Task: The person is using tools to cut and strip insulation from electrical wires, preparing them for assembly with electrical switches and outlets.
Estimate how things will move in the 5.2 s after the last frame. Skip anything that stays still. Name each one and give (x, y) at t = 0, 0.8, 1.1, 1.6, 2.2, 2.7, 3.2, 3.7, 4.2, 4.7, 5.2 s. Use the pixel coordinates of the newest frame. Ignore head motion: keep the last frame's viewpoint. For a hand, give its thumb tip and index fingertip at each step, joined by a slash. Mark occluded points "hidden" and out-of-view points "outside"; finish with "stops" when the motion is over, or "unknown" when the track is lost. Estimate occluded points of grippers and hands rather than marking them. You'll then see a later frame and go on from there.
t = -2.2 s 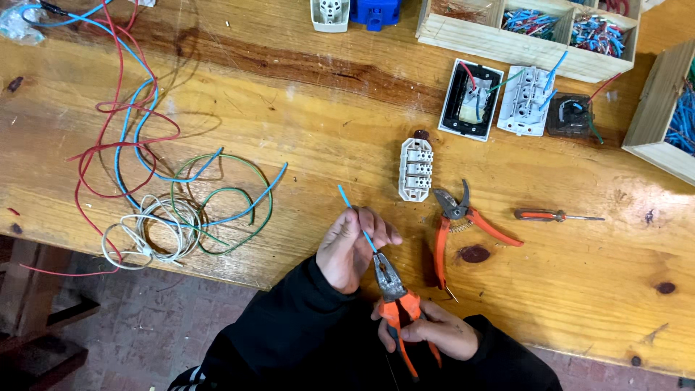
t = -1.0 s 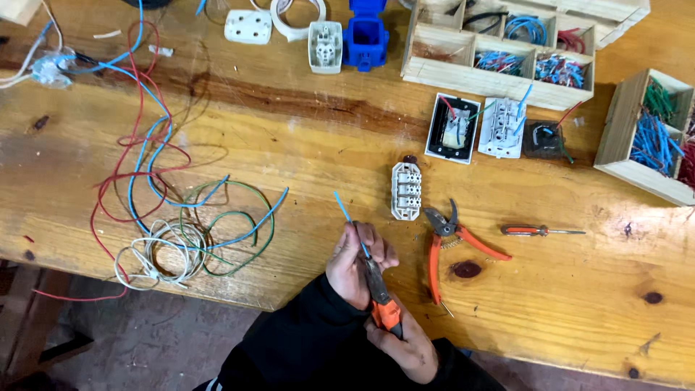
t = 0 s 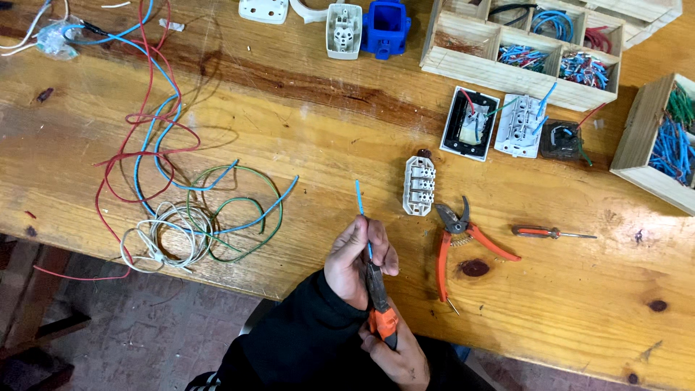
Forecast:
orange-handled combination pliers: (382, 317) (381, 318) (380, 320) (379, 319) (397, 319) (393, 336) (412, 328) (412, 313) (410, 313) (408, 315) (406, 317)
short blue wire: (364, 223) (365, 220) (363, 220) (362, 217) (383, 227) (341, 213) (351, 232) (361, 238) (364, 236) stops
left hand: (362, 223)/(375, 245) (361, 218)/(375, 243) (357, 216)/(374, 241) (357, 215)/(372, 238) (380, 229)/(396, 259) (344, 219)/(364, 229) (358, 238)/(381, 239) (372, 245)/(389, 255) (372, 241)/(387, 257) stops
right hand: (368, 338)/(367, 331) (364, 340)/(365, 334) (362, 341)/(368, 337) (361, 340)/(366, 333) (398, 352)/(385, 338) (392, 356)/(366, 332) (414, 356)/(384, 307) (414, 343)/(373, 300) (415, 340)/(384, 315) (409, 338)/(386, 319) (402, 320)/(389, 321)

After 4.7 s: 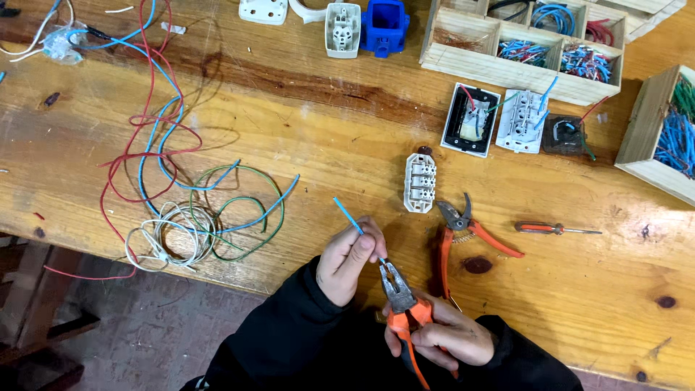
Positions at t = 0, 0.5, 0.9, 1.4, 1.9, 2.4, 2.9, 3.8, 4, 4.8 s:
orange-handled combination pliers: (407, 313) (404, 314) (406, 306) (435, 290) (426, 308) (422, 315) (525, 297) (664, 279) (679, 282) (679, 282)
short blue wire: (362, 232) (361, 229) (382, 215) (427, 198) (420, 191) (384, 179) (388, 176) (496, 225) (506, 230) (502, 267)
left hand: (367, 238)/(385, 255) (368, 237)/(385, 254) (381, 221)/(392, 244) (420, 198)/(430, 218) (419, 200)/(444, 217) (392, 195)/(420, 209) (392, 192)/(407, 199) (507, 234)/(517, 238) (520, 239)/(528, 248) (519, 274)/(478, 283)
right hand: (409, 336)/(386, 317) (402, 318)/(389, 320) (396, 331)/(393, 309) (408, 303)/(418, 302) (413, 332)/(389, 322) (420, 341)/(385, 315) (516, 308)/(491, 307) (643, 278)/(667, 266) (658, 299)/(616, 274) (533, 314)/(534, 331)

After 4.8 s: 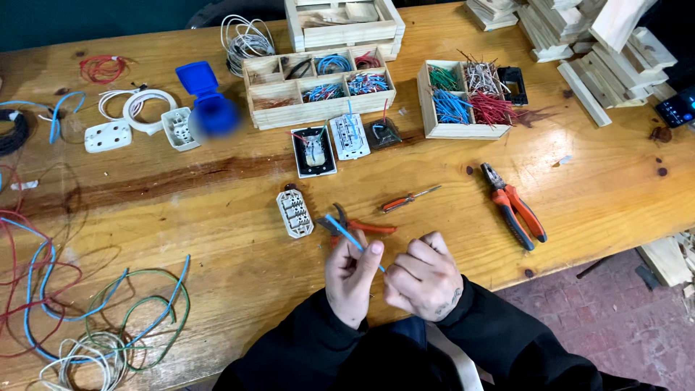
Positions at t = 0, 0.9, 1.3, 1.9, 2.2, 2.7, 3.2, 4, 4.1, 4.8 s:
short blue wire: (361, 247) (381, 287) (379, 255) (353, 248) (359, 251) (364, 258) (352, 263) (374, 253) (375, 254) (357, 249)
left hand: (375, 245)/(357, 267) (388, 292)/(381, 294) (389, 270)/(390, 253) (359, 253)/(353, 265) (354, 250)/(358, 274) (356, 259)/(361, 281) (349, 252)/(358, 274) (367, 256)/(370, 276) (367, 259)/(369, 278) (355, 253)/(357, 274)
right hand: (389, 267)/(400, 280) (405, 291)/(415, 296) (406, 258)/(400, 251) (367, 238)/(358, 248) (373, 225)/(364, 243) (382, 222)/(377, 244) (364, 235)/(343, 230) (387, 223)/(388, 244) (390, 223)/(387, 245) (377, 234)/(356, 242)

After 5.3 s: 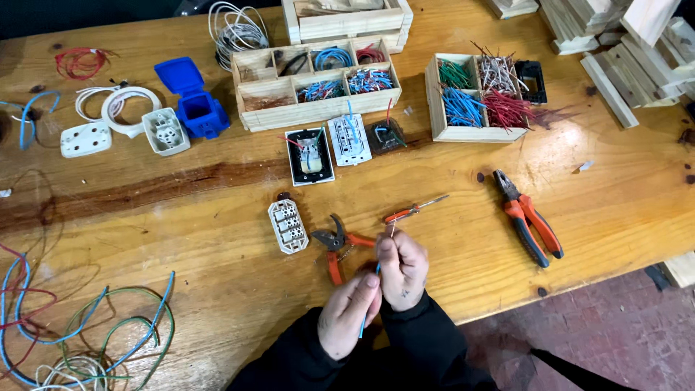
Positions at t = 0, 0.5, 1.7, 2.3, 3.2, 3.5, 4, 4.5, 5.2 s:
short blue wire: (376, 277) (361, 278) (364, 287) (362, 280) (362, 287) (360, 288) (357, 294) (326, 294) (352, 273)
left hand: (372, 277)/(373, 313) (361, 286)/(334, 287) (354, 301)/(335, 314) (350, 292)/(331, 308) (349, 296)/(332, 313) (347, 298)/(329, 314) (341, 306)/(329, 325) (318, 302)/(306, 322) (360, 275)/(346, 274)
right hand: (386, 240)/(387, 263) (377, 276)/(383, 267) (412, 231)/(428, 269) (410, 224)/(423, 257) (415, 226)/(431, 260) (415, 226)/(432, 261) (421, 238)/(424, 279) (430, 265)/(408, 246) (377, 264)/(379, 276)

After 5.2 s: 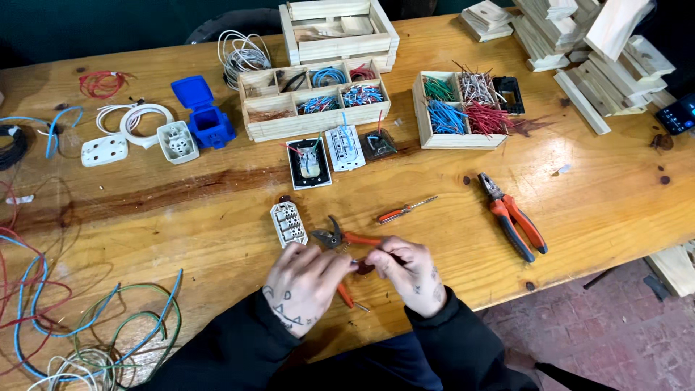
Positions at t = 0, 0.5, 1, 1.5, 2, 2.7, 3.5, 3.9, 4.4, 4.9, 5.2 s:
short blue wire: (350, 264) (357, 278) (367, 289) (374, 281) (355, 272) (354, 285) (354, 288) (339, 315) (346, 281) (347, 275) (346, 289)
left hand: (356, 265)/(344, 264) (370, 289)/(352, 280) (378, 308)/(366, 286) (391, 296)/(375, 280) (370, 277)/(370, 266) (360, 277)/(358, 302) (358, 299)/(362, 304) (357, 301)/(357, 330) (356, 291)/(331, 281) (355, 292)/(335, 281) (341, 281)/(342, 303)
right hand: (372, 255)/(375, 267) (393, 255)/(396, 271) (400, 272)/(409, 284) (411, 258)/(417, 275) (408, 250)/(409, 268) (410, 276)/(378, 261) (387, 266)/(380, 278) (400, 271)/(387, 277) (357, 273)/(359, 276) (365, 267)/(361, 272) (381, 267)/(373, 271)

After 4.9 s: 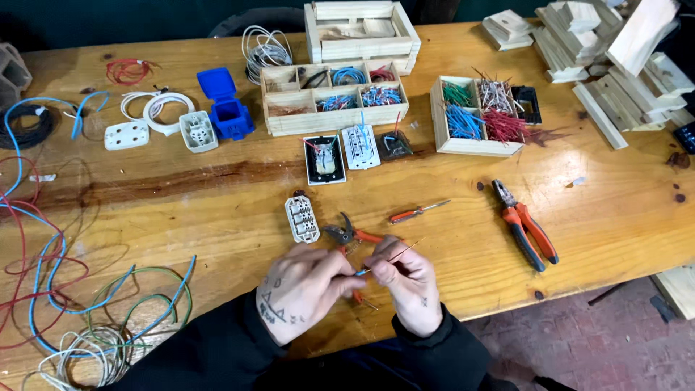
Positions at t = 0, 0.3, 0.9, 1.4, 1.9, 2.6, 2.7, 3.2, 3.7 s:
short blue wire: (361, 273) (359, 286) (356, 305) (352, 280) (390, 255) (366, 295) (358, 281) (338, 283) (360, 270)
left hand: (367, 290)/(348, 278) (355, 278)/(353, 300) (357, 298)/(352, 332) (364, 291)/(350, 274) (341, 265)/(333, 245) (363, 295)/(367, 314) (366, 290)/(370, 291) (350, 287)/(360, 273) (354, 291)/(340, 260)
right hand: (379, 265)/(374, 270) (396, 266)/(387, 270) (435, 260)/(427, 272) (389, 263)/(390, 273) (424, 243)/(423, 256) (411, 259)/(407, 269) (409, 254)/(409, 269) (422, 254)/(404, 247) (382, 267)/(377, 264)

